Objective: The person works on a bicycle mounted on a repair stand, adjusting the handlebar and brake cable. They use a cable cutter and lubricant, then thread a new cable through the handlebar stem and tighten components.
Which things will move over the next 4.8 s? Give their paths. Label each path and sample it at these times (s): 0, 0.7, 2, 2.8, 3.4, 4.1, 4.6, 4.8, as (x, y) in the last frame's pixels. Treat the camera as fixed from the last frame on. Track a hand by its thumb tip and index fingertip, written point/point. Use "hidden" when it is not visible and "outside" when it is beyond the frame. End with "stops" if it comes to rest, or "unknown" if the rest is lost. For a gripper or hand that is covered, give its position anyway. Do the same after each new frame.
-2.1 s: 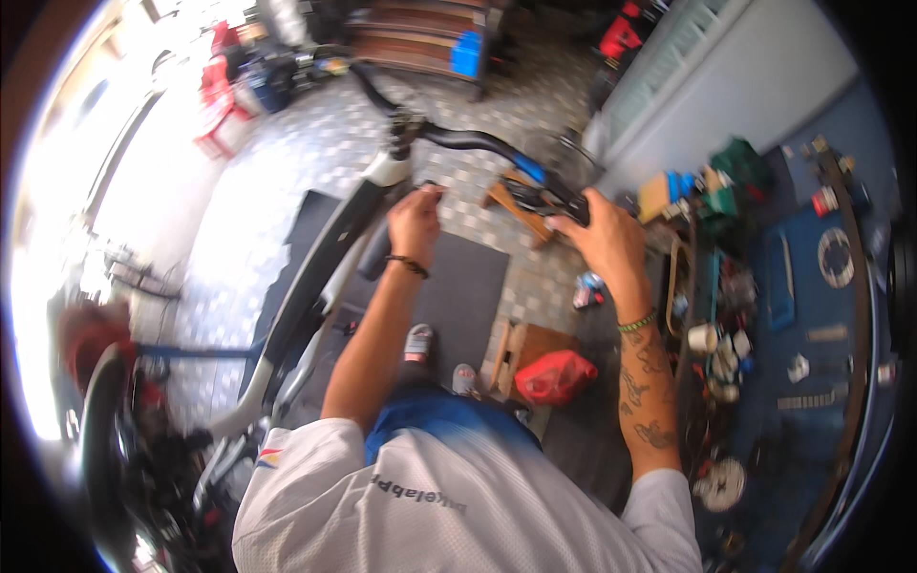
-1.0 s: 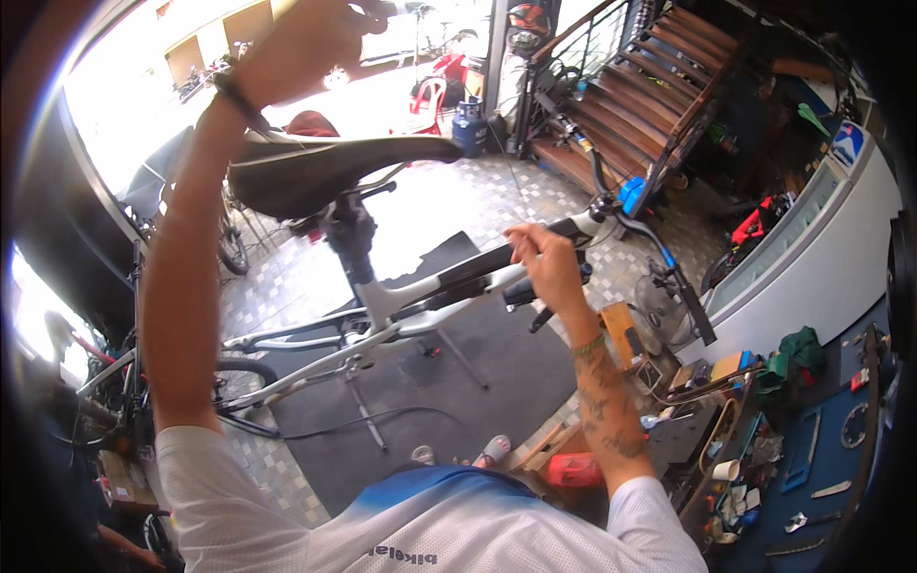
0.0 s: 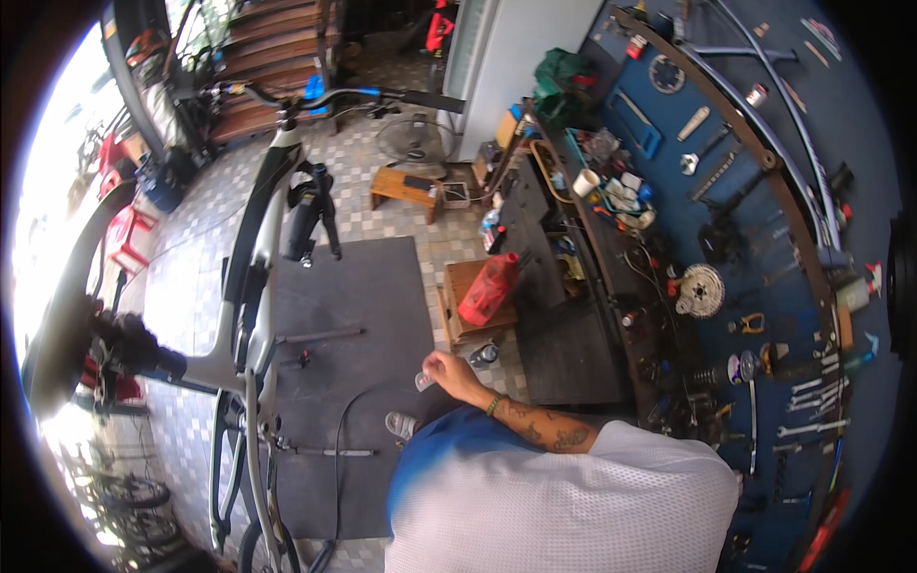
grey WD-40 lubricant bottle: hidden (747, 417) (705, 405) (554, 368) (287, 43) (226, 83) (229, 47) (251, 31)
black cable housing: hidden hidden hidden hidden (517, 117) (300, 77) (298, 37) (303, 43)
left hand: outside (457, 381)/(473, 361) (505, 435)/(503, 417) (522, 403)/(504, 388) (334, 183)/(323, 170) (242, 168)/(202, 169) (214, 68)/(214, 45) (229, 48)/(238, 27)
right hand: (422, 369)/(422, 367) (581, 372)/(545, 357) (692, 399)/(693, 407) (526, 391)/(527, 388) (514, 127)/(508, 135) (301, 56)/(305, 62) (298, 36)/(288, 44) (304, 42)/(297, 50)

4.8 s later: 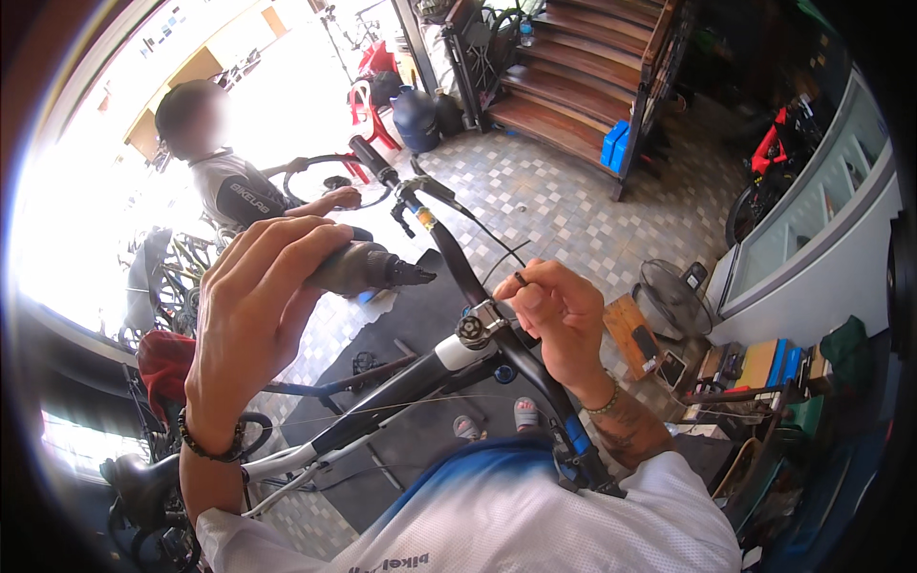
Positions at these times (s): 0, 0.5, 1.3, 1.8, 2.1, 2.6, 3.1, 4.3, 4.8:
grey WD-40 lubricant bottle: (358, 268) (393, 285) (426, 244) (427, 242) (434, 248) (436, 248) (435, 247) (436, 258) (435, 247)
black cable housing: (520, 279) (534, 319) (534, 307) (527, 297) (524, 296) (522, 296) (523, 296) (522, 305) (526, 295)
left hand: (318, 277)/(333, 232) (386, 353)/(379, 216) (383, 233)/(438, 178) (391, 229)/(443, 187) (405, 233)/(453, 188) (402, 231)/(456, 190) (390, 232)/(453, 193) (384, 240)/(451, 203) (381, 231)/(452, 187)
right hand: (516, 292)/(503, 286) (531, 330)/(521, 321) (527, 315)/(519, 312) (521, 304)/(510, 312) (521, 303)/(510, 313) (519, 303)/(508, 312) (518, 304)/(510, 314) (516, 312)/(507, 322) (523, 303)/(512, 314)

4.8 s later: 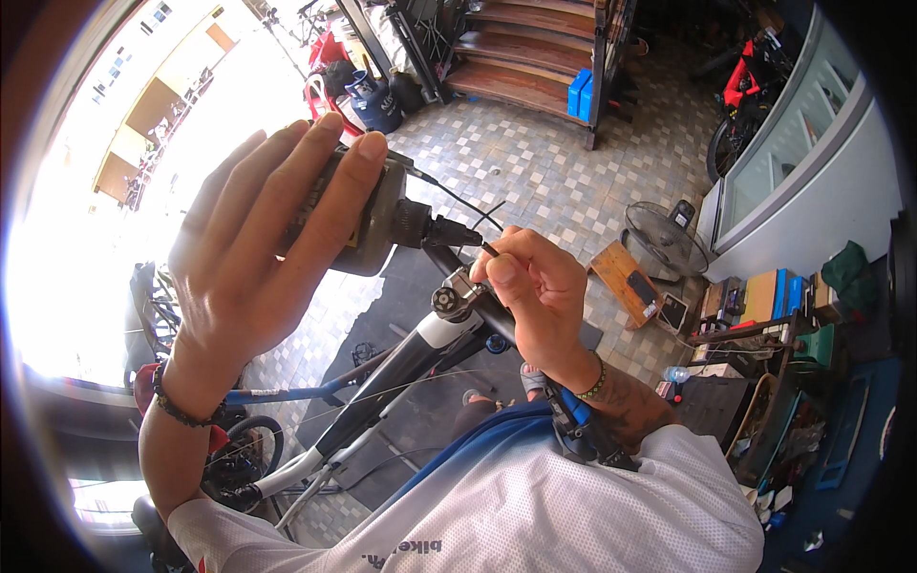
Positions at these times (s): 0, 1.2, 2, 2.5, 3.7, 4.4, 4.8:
grey WD-40 lubricant bottle: (370, 213) (374, 214) (375, 215) (371, 214) (370, 209) (236, 156) (239, 158)
black cable housing: (490, 251) (494, 248) (495, 249) (496, 247) (499, 250) (513, 316) (516, 307)
left hand: (313, 210)/(369, 141) (334, 218)/(376, 147) (328, 218)/(375, 145) (332, 216)/(371, 141) (340, 215)/(369, 134) (265, 182)/(255, 132) (272, 191)/(258, 135)
right hand: (487, 260)/(479, 275) (494, 263)/(485, 278) (489, 260)/(482, 281) (493, 262)/(483, 278) (492, 262)/(482, 282) (521, 385)/(496, 357) (522, 363)/(496, 339)

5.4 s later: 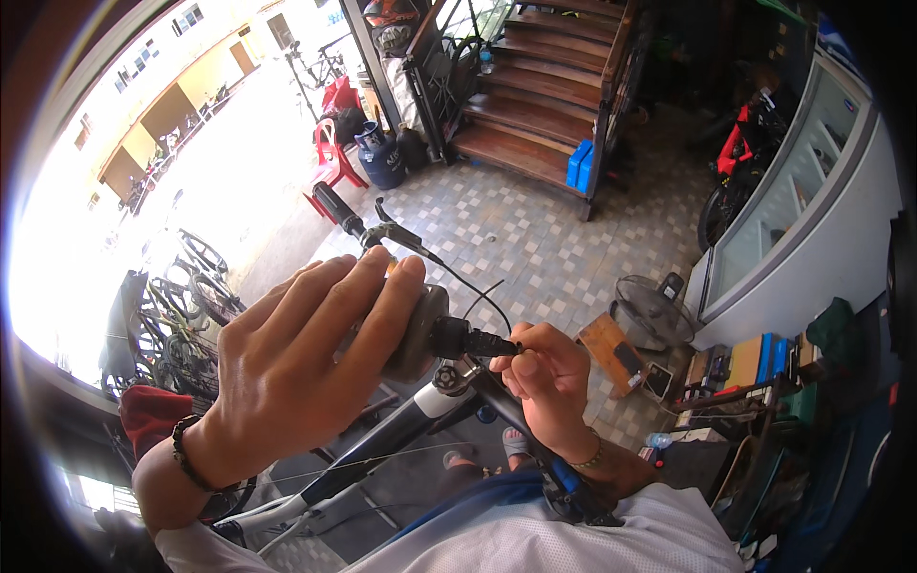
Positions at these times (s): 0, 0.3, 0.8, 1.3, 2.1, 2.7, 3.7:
grey WD-40 lubricant bottle: (411, 332) (408, 324) (403, 322) (402, 319) (401, 317) (401, 316) hidden
left hand: (389, 323)/(406, 262) (380, 315)/(406, 261) (372, 315)/(403, 260) (367, 308)/(408, 259) unknown

